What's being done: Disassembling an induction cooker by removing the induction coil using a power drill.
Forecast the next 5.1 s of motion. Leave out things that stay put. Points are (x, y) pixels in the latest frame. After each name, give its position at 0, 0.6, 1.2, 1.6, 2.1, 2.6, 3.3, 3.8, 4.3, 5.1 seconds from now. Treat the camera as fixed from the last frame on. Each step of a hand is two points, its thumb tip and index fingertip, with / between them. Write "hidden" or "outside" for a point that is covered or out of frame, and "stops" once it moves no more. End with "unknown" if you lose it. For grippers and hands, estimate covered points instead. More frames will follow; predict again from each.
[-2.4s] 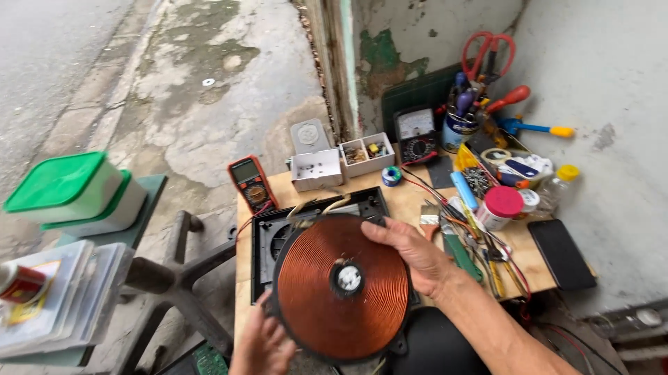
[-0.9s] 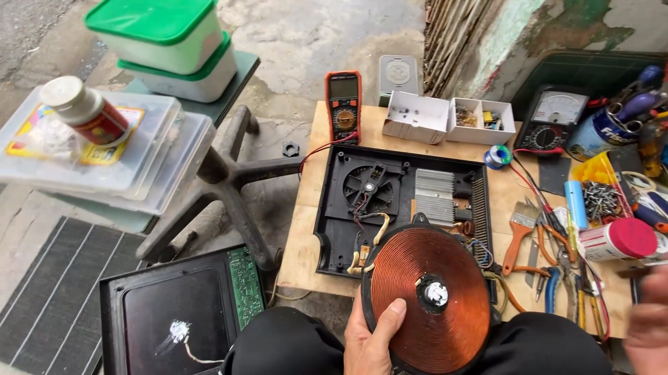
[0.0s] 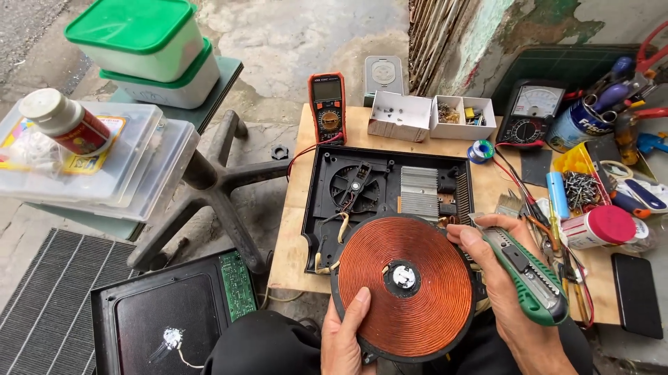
round copper induction coil: (404, 285) (426, 293) (426, 299) (426, 298) (426, 301) (416, 311) (413, 320) (409, 310) (402, 315) (404, 321)
green utility knife: (521, 271) (550, 254) (561, 257) (559, 258) (555, 256) (589, 315) (516, 342) (462, 342) (467, 344) (472, 360)
left hand: (363, 290)/(360, 271) (452, 344)/(460, 326) outside/(469, 335) (470, 370)/(468, 337) (475, 359)/(471, 338) (401, 346)/(361, 308) (379, 329)/(372, 302) (382, 328)/(384, 301) (380, 334)/(382, 303) (392, 335)/(370, 326)
right hand: (467, 230)/(476, 221) (496, 225)/(477, 226) (491, 237)/(484, 223) (490, 241)/(483, 224) (486, 240)/(479, 228) (524, 267)/(490, 240) (438, 337)/(437, 293) (400, 335)/(384, 314) (390, 327)/(382, 309) (406, 339)/(399, 333)

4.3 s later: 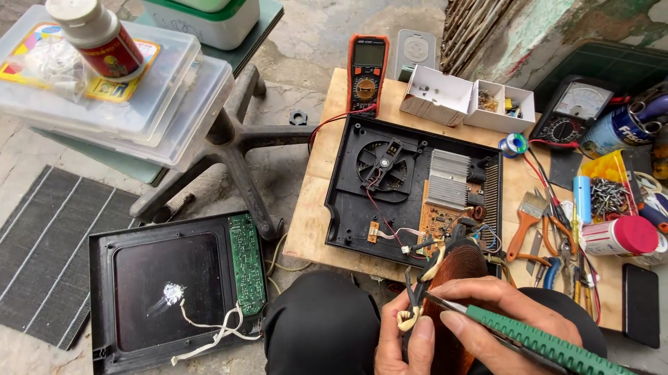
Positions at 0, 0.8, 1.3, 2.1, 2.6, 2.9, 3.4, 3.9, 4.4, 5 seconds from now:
round copper induction coil: (449, 302) (460, 308) (459, 303) (460, 301) (460, 301) (461, 302) stops
green utility knife: (527, 340) (542, 359) (551, 355) (544, 359) (541, 361) (534, 367) (523, 370) (519, 370) (528, 370) (527, 371)
left hand: (426, 319)/(423, 287) (446, 321)/(421, 309) (427, 323)/(440, 297) (431, 322)/(438, 290) (430, 322)/(438, 291) (430, 324)/(440, 295) (428, 331)/(445, 304) stops
right hand: (447, 313)/(437, 293) (473, 328)/(462, 320) (484, 326)/(477, 319) (477, 329)/(474, 324) (478, 335)/(471, 323) (481, 351)/(478, 330) (489, 370)/(487, 348) outside/(485, 353) (498, 374)/(494, 347) (490, 371)/(488, 346)

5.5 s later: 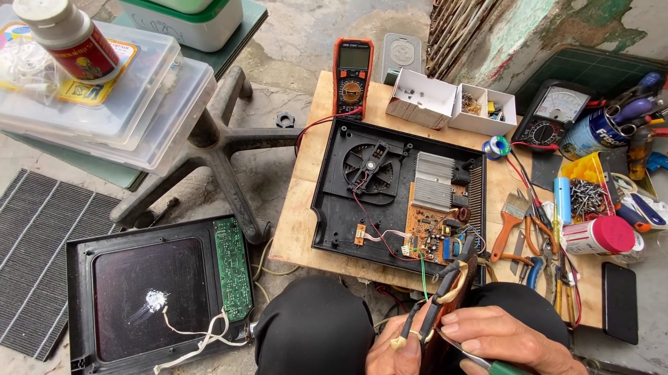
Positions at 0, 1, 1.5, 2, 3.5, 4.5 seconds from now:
green utility knife: (501, 367) (506, 368) (503, 371) (502, 369) outside hidden
left hand: (413, 330)/(428, 303) (413, 331)/(433, 305) (417, 333)/(431, 307) (414, 332)/(430, 306) (429, 337)/(450, 308) (409, 329)/(420, 300)
right hand: (469, 371)/(465, 347) (477, 374)/(472, 347) outside/(470, 351) (477, 373)/(468, 345) outside/(479, 337) (468, 373)/(449, 338)

